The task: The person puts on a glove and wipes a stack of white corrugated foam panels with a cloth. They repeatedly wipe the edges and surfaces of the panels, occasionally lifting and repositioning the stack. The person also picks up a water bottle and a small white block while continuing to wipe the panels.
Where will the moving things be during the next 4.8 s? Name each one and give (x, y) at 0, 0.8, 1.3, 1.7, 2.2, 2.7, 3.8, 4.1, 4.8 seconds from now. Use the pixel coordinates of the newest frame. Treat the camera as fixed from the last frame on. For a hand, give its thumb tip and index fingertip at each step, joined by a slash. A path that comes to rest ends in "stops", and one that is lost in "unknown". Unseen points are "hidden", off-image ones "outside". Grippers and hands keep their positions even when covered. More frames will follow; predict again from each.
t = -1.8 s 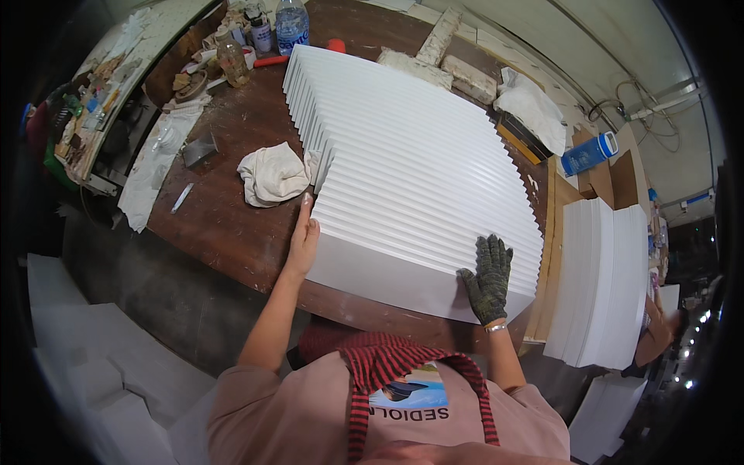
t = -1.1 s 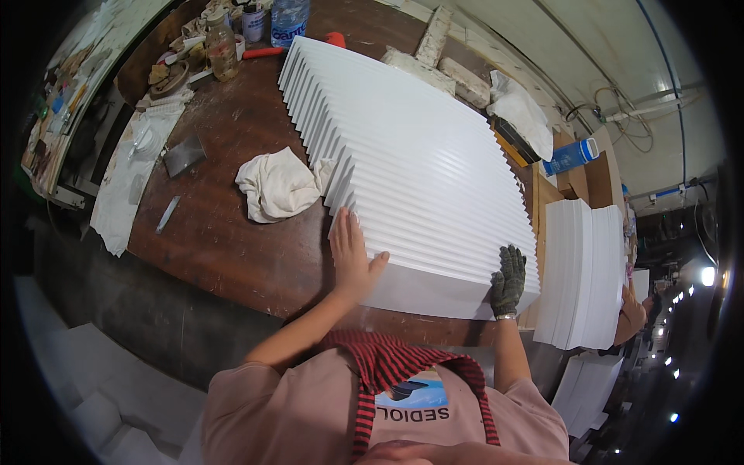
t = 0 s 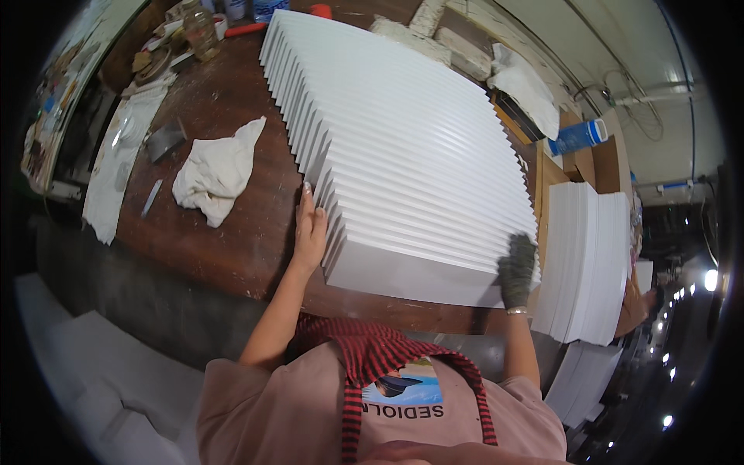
white wiping cloth: (216, 172) (216, 172) (216, 172) (216, 172) (322, 194) (281, 200) (204, 158) (211, 162) (211, 162)
left hand: (320, 208)/(305, 185) (331, 207)/(303, 188) (334, 200)/(304, 181) (308, 194)/(285, 169) (320, 221)/(321, 196) (299, 224)/(314, 200) (230, 192)/(221, 164) (312, 179)/(297, 143) (351, 202)/(322, 166)
right hand: (508, 259)/(521, 240) (529, 269)/(526, 252) (524, 242)/(521, 222) (525, 242)/(528, 215) (431, 236)/(454, 205) (443, 236)/(459, 208) (448, 238)/(458, 212) (447, 237)/(457, 211) (420, 278)/(445, 209)

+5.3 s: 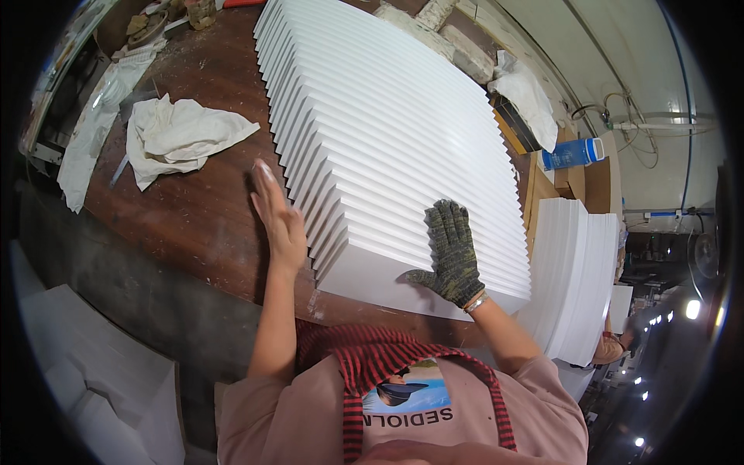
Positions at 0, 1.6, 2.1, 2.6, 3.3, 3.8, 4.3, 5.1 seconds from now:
left hand: (315, 210)/(279, 166) (234, 85)/(233, 86) (273, 59)/(260, 58) (183, 61)/(227, 68) (281, 35)/(266, 45) (194, 49)/(237, 61) (190, 44)/(258, 39) (266, 46)/(278, 4)
right hand: (403, 280)/(432, 211) (407, 278)/(436, 220) (406, 282)/(434, 224) stops

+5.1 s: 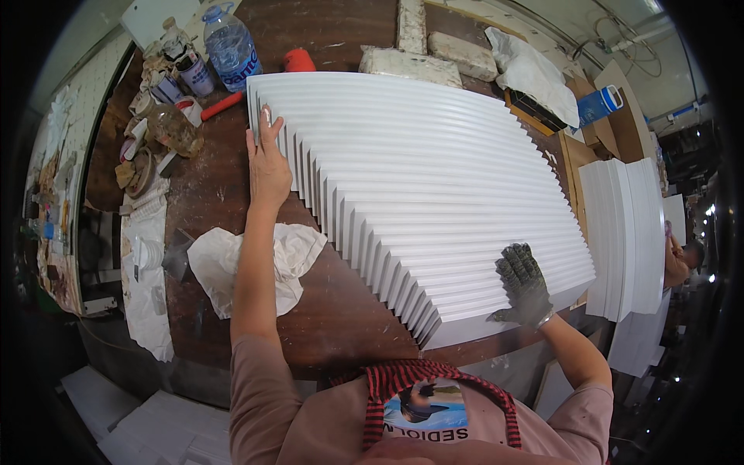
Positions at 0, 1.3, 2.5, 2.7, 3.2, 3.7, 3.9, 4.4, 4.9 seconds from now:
white wiping cloth: (251, 265) (251, 265) (235, 149) (237, 137) (237, 141) (241, 140) (251, 151) (243, 165) (241, 155)
left hand: (273, 153)/(262, 110) (249, 235)/(234, 203) (243, 136)/(247, 121) (250, 139)/(257, 121) (235, 128)/(247, 111) (252, 141)/(250, 123) (274, 142)/(268, 135) (271, 140)/(264, 141) (270, 126)/(263, 129)

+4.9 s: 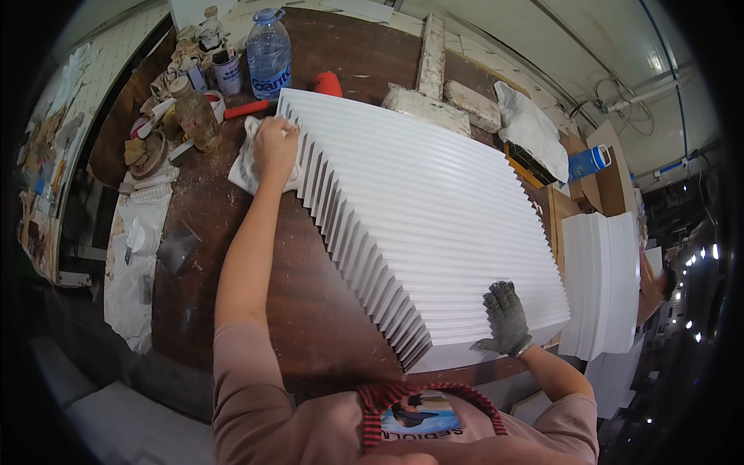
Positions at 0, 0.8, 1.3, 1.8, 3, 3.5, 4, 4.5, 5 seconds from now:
white wiping cloth: (260, 160) (260, 160) (260, 160) (260, 160) (292, 239) (291, 249) stops
small gray scraper: (131, 255) (131, 255) (131, 255) (131, 255) (131, 255) (140, 297) (241, 188) (277, 137) (278, 150)
left hand: (291, 140)/(285, 142) (295, 141)/(288, 148) (295, 144)/(288, 150) (294, 146)/(288, 146) (288, 237)/(287, 217) (143, 296)/(132, 291) (235, 204)/(232, 188) (272, 148)/(268, 138) (271, 159)/(273, 142)
right hand: (472, 347)/(485, 297) (480, 351)/(490, 305) (482, 354)/(494, 308) (483, 356)/(495, 309) (483, 343)/(493, 304) (482, 343)/(492, 297) (477, 348)/(489, 299) unknown

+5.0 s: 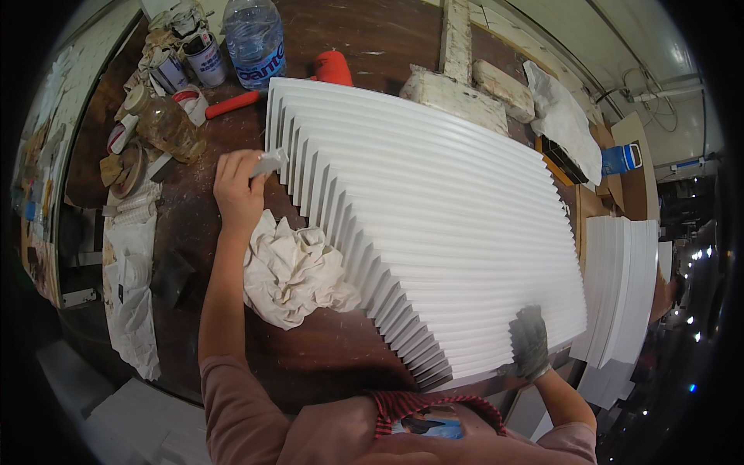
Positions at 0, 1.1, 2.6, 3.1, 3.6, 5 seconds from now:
white wiping cloth: (295, 272) (295, 272) (295, 272) (295, 272) (295, 272) (287, 240)
small gray scraper: (271, 163) (272, 157) (273, 148) (277, 173) (297, 165) hidden
left hand: (265, 167)/(265, 148) (270, 159)/(267, 142) (275, 157)/(264, 142) (281, 184)/(272, 167) (300, 181)/(291, 164) (286, 248)/(283, 221)

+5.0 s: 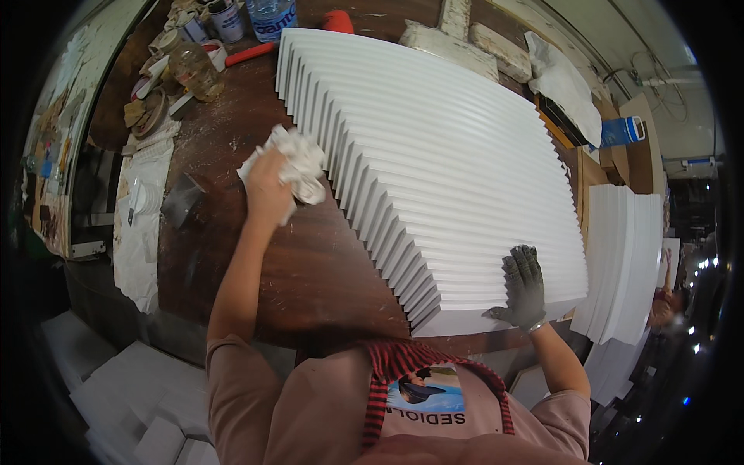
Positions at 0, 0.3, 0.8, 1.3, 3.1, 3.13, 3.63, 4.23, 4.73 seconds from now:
white wiping cloth: (289, 165) (337, 144) (319, 205) (316, 169) (344, 206) (344, 205) (346, 214) (353, 232) (382, 216)
left hand: (288, 174)/(287, 147) (320, 162)/(329, 145) (330, 192)/(336, 183) (320, 173)/(323, 159) (353, 197)/(332, 178) (356, 191)/(334, 176) (361, 189)/(343, 182) (375, 229)/(357, 213) (388, 246)/(384, 215)

